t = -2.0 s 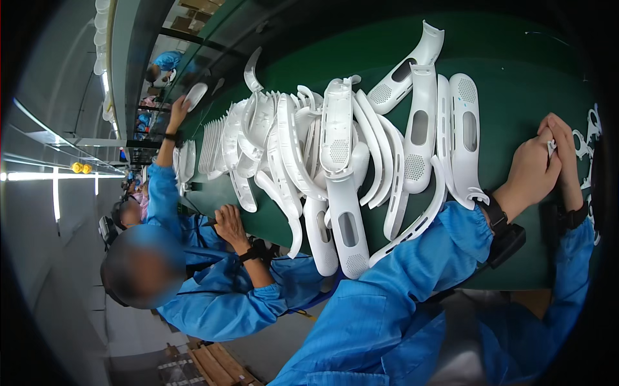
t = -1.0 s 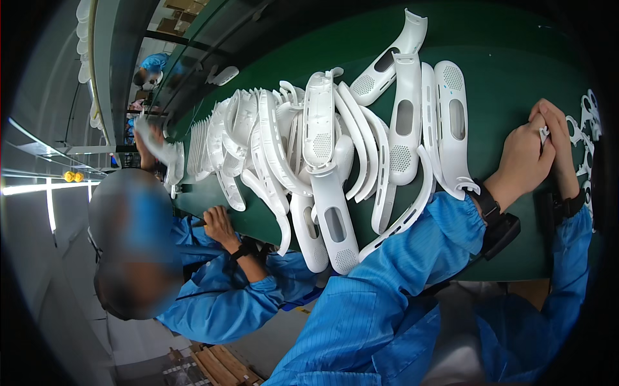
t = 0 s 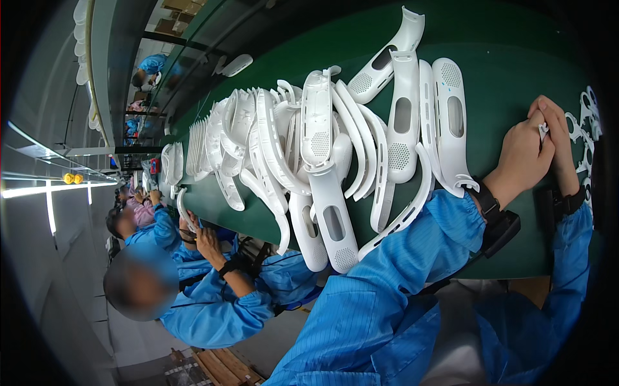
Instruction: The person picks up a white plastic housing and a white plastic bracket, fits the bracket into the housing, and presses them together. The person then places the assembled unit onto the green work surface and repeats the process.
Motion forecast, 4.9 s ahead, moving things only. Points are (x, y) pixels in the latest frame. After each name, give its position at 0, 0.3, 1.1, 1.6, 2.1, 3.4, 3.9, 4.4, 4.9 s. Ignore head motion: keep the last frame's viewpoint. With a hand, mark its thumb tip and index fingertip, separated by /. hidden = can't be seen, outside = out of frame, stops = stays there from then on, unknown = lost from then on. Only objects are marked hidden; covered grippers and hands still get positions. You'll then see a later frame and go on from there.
white plastic ring bracket: (544, 130) (543, 129) (544, 132) (543, 131) hidden (545, 132) (543, 130) (543, 130) (550, 98)
left hand: (544, 137)/(542, 128) (543, 136)/(542, 127) (545, 137)/(543, 128) (544, 136)/(542, 127) (544, 137)/(542, 127) (546, 137)/(544, 129) (546, 137)/(544, 127) (547, 136)/(544, 127) (549, 144)/(543, 143)

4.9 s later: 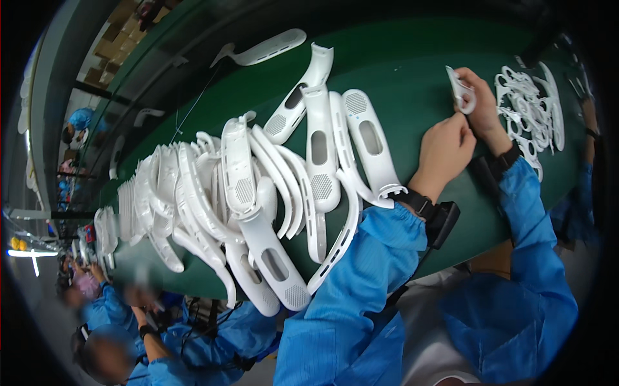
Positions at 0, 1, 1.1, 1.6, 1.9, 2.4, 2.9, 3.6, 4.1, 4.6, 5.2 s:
white plastic ring bracket: (460, 92) hidden hidden (489, 113) (482, 129) (467, 127) (463, 140) (458, 144) (453, 136) hidden hidden
white housing with grille: (269, 47) (295, 34) (296, 30) (440, 94) (448, 128) (450, 133) (442, 133) (421, 134) (406, 127) (424, 111) (453, 56)
left hand: (467, 131)/(461, 133) (467, 128)/(444, 94) (466, 125)/(445, 93) (453, 115)/(450, 92) (453, 120)/(450, 106) (445, 121)/(443, 109) (456, 145)/(450, 140) (451, 154)/(445, 148) (445, 142)/(441, 117) (445, 120)/(429, 102) (447, 128)/(438, 114)
right hand: (464, 75)/(451, 75) (326, 34)/(332, 20) (332, 30)/(338, 18) (463, 103)/(464, 103) (474, 140)/(475, 136) (467, 136)/(462, 132) (463, 147)/(458, 139) (465, 157)/(464, 139) (457, 144)/(454, 130) (468, 131)/(469, 128) (412, 11)/(413, 8)

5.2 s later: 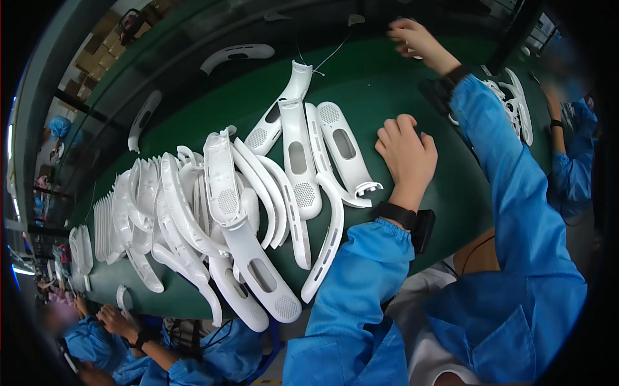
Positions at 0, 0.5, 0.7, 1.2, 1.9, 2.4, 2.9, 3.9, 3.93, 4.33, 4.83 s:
white housing with grille: (416, 77) (437, 40) (437, 40) (437, 40) (437, 40) hidden hidden hidden hidden hidden hidden
white housing with grille: (237, 53) (252, 43) (265, 39) (445, 114) (461, 149) (465, 151) (461, 150) (455, 153) (457, 153) (456, 154) (458, 96)
white plastic ring bracket: hidden hidden hidden hidden (449, 120) (476, 131) (437, 154) (421, 154) (424, 154) (423, 153) hidden
left hand: (419, 136)/(410, 124) (412, 137)/(411, 134) (416, 138)/(417, 137) (435, 135)/(438, 120) (404, 141)/(412, 123) (423, 144)/(425, 136) (431, 162)/(423, 155) (416, 159)/(408, 137) (418, 158)/(409, 138) (420, 158)/(412, 137) (437, 145)/(430, 151)
right hand: (385, 32)/(386, 30) (281, 50)/(280, 48) (306, 43)/(304, 36) (455, 143)/(457, 135) (440, 118)/(438, 108) (485, 122)/(480, 122) (445, 158)/(446, 149) (429, 168)/(421, 150) (431, 167)/(423, 153) (428, 156)/(430, 154) (475, 106)/(471, 113)

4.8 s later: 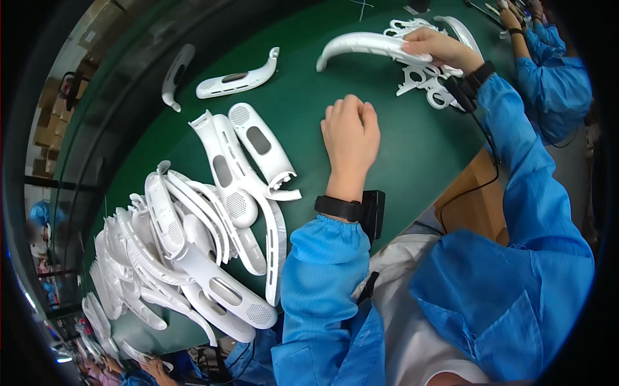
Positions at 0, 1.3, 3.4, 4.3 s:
white housing with grille: (372, 44) (331, 1) (331, 1) hidden
white housing with grille: hidden hidden (383, 101) (347, 104)
white plastic ring bracket: hidden hidden (411, 80) (371, 82)
left hand: (366, 105)/(362, 114) (390, 129)/(384, 108) (357, 104)/(350, 113) (312, 108)/(321, 94)
right hand: (402, 48)/(402, 57) (241, 230)/(221, 217) (431, 81)/(424, 72) (375, 80)/(366, 74)

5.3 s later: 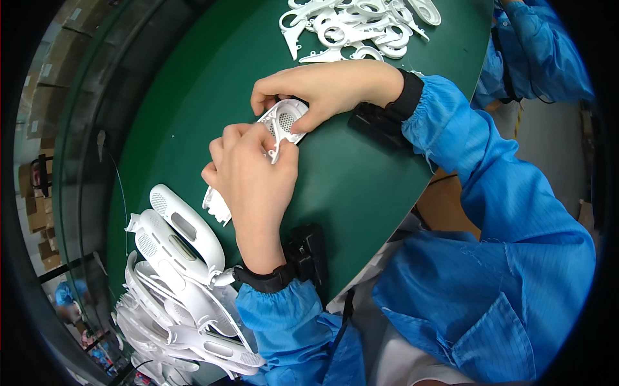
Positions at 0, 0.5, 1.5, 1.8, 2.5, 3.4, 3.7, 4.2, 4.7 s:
white housing with grille: (256, 154) (260, 159) (167, 34) (167, 34) (167, 34) (167, 34) (167, 34) hidden hidden
white plastic ring bracket: hidden hidden hidden hidden (290, 7) (258, 113) (242, 105) (241, 141) (234, 135)
left hand: (279, 148)/(265, 152) (278, 144)/(261, 129) (293, 142)/(290, 141) (308, 144)/(307, 143) (338, 140)/(333, 136) (317, 154)/(314, 154) (313, 158)/(309, 157) (318, 159)/(314, 158) (320, 162)/(316, 160)
right hand: (296, 131)/(269, 117) (286, 135)/(281, 123) (236, 15)/(246, 7) (332, 13)/(332, 9) (295, 15)/(281, 11) (265, 130)/(258, 135) (250, 128)/(242, 117) (246, 134)/(239, 129) (233, 143)/(248, 132)

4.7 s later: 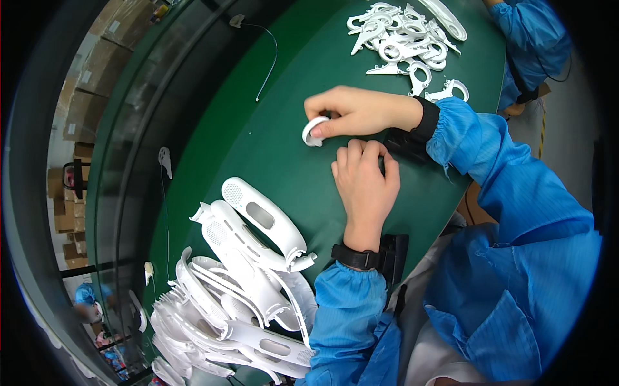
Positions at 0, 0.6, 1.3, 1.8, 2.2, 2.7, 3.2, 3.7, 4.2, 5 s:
white plastic ring bracket: (315, 131) (322, 140) (324, 141) (325, 140) (325, 139) (326, 139) (324, 138) (315, 129) (333, 78) (338, 95)
left hand: (385, 158)/(383, 157) (385, 158)/(382, 158) (387, 158)/(382, 157) (386, 157)/(381, 156) (386, 156)/(381, 155) (385, 156)/(382, 154) (384, 154)/(380, 152) (385, 155)/(381, 156) (389, 145)/(385, 147) (389, 145)/(386, 147)
right hand: (315, 137)/(327, 130) (320, 150)/(334, 139) (330, 153)/(330, 144) unknown

